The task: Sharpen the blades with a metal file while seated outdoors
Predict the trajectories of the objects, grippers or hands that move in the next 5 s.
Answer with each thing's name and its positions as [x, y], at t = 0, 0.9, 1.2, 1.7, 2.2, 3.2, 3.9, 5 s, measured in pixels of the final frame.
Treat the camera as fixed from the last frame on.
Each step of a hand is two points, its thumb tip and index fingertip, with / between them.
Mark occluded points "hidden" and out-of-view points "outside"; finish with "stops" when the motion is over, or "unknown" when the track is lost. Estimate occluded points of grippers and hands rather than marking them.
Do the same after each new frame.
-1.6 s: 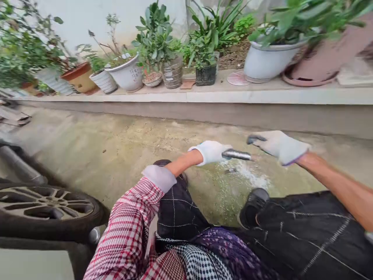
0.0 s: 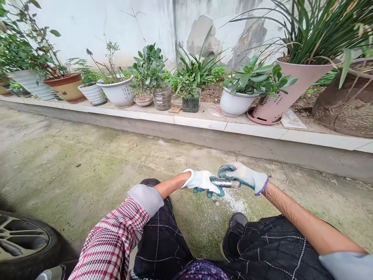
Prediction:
silver-wrapped wooden-handled tool: [221, 183] [217, 180] [214, 161] [208, 180] [215, 174] [217, 179] [207, 168] [208, 170]
long slim metal file: [216, 199] [224, 192] [224, 195] [224, 199] [220, 196] [219, 195] [217, 203] [218, 197]
left hand: [222, 196]/[217, 195] [214, 187]/[215, 183] [214, 171]/[214, 169] [201, 178]/[204, 178] [212, 180]/[212, 178] [211, 187]/[213, 185] [203, 170]/[204, 168] [202, 172]/[202, 171]
right hand: [222, 176]/[221, 177] [224, 172]/[221, 175] [221, 172]/[219, 175] [219, 180]/[219, 183] [221, 176]/[218, 179] [222, 171]/[219, 175] [216, 177]/[215, 182] [216, 180]/[216, 183]

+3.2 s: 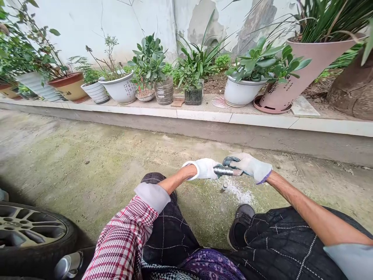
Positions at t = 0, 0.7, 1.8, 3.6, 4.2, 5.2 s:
silver-wrapped wooden-handled tool: [223, 171] [212, 161] [213, 163] [221, 173] [212, 149] [214, 147]
long slim metal file: [224, 187] [222, 194] [224, 188] [231, 185] [226, 182] [217, 193]
left hand: [216, 179]/[218, 177] [207, 162]/[209, 161] [207, 165]/[207, 164] [212, 172]/[212, 173] [209, 154]/[208, 152] [211, 154]/[210, 152]
right hand: [227, 163]/[224, 167] [221, 169]/[220, 173] [221, 172]/[221, 175] [228, 160]/[228, 162] [217, 162]/[217, 164] [221, 160]/[221, 163]

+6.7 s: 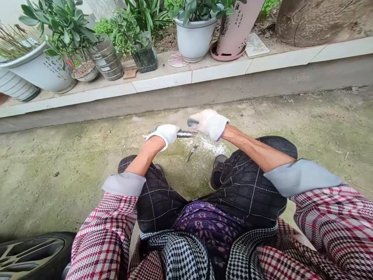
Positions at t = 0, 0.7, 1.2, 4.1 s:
silver-wrapped wooden-handled tool: [182, 135] [176, 121] [185, 134] [176, 120]
long slim metal file: [192, 151] [191, 153] [194, 150] [199, 148]
left hand: [176, 136]/[176, 136] [173, 128]/[173, 127] [179, 140]/[180, 140] [174, 130]/[173, 126]
right hand: [191, 127]/[191, 126] [187, 133]/[188, 135] [191, 127]/[189, 128] [189, 131]/[188, 134]

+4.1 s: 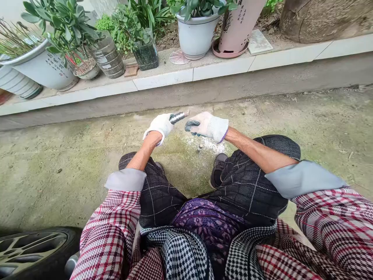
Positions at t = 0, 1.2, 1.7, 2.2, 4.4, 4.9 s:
silver-wrapped wooden-handled tool: [177, 118] hidden [184, 130] [178, 117] [182, 123] [178, 124]
long slim metal file: [200, 146] [197, 150] [200, 141] [190, 148] [195, 148] [195, 136]
right hand: [189, 129]/[188, 132] [190, 128]/[188, 130] [192, 122]/[189, 123] [189, 130]/[186, 132] [191, 125]/[188, 126] [191, 130]/[189, 132]

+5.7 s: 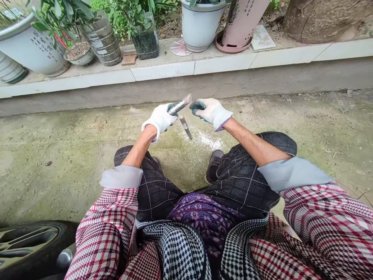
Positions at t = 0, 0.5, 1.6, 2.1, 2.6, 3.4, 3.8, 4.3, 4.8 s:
silver-wrapped wooden-handled tool: [177, 108] [178, 104] [104, 124] [89, 129] [118, 125] [168, 117] [173, 132] [183, 134] [183, 150]
long slim metal file: [185, 127] [182, 122] [181, 107] [194, 128] [212, 112] [206, 121] [185, 132] [207, 140] hidden
left hand: [178, 121]/[179, 115] [185, 114]/[182, 108] [94, 101]/[100, 120] [77, 107]/[80, 128] unknown
right hand: [193, 114]/[189, 111] [185, 120]/[181, 113] [192, 122]/[195, 126] [216, 133]/[216, 133] [225, 121]/[230, 122] [180, 121]/[177, 120] [185, 135]/[185, 135] [189, 129]/[186, 132] [189, 145]/[190, 147]

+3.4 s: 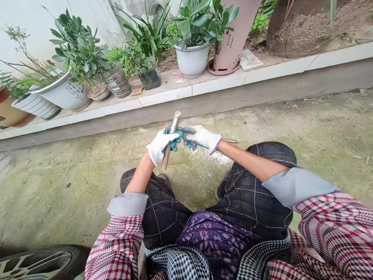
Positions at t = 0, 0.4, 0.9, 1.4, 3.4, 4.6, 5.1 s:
silver-wrapped wooden-handled tool: [171, 137] [178, 149] [188, 150] [190, 166] [194, 165] [196, 156] [188, 134]
long slim metal file: [207, 137] [189, 148] [212, 155] hidden [206, 169] [205, 151] [202, 150]
left hand: [183, 136]/[181, 132] [179, 152]/[180, 147] [189, 155]/[187, 151] [184, 165]/[185, 166] [191, 165]/[188, 162] [187, 156]/[189, 157] [186, 140]/[187, 140]
right hand: [183, 139]/[181, 139] [189, 152]/[189, 151] [193, 146]/[191, 148] [195, 161]/[196, 162] [192, 161]/[196, 160] [200, 147]/[202, 150] [194, 135]/[193, 140]

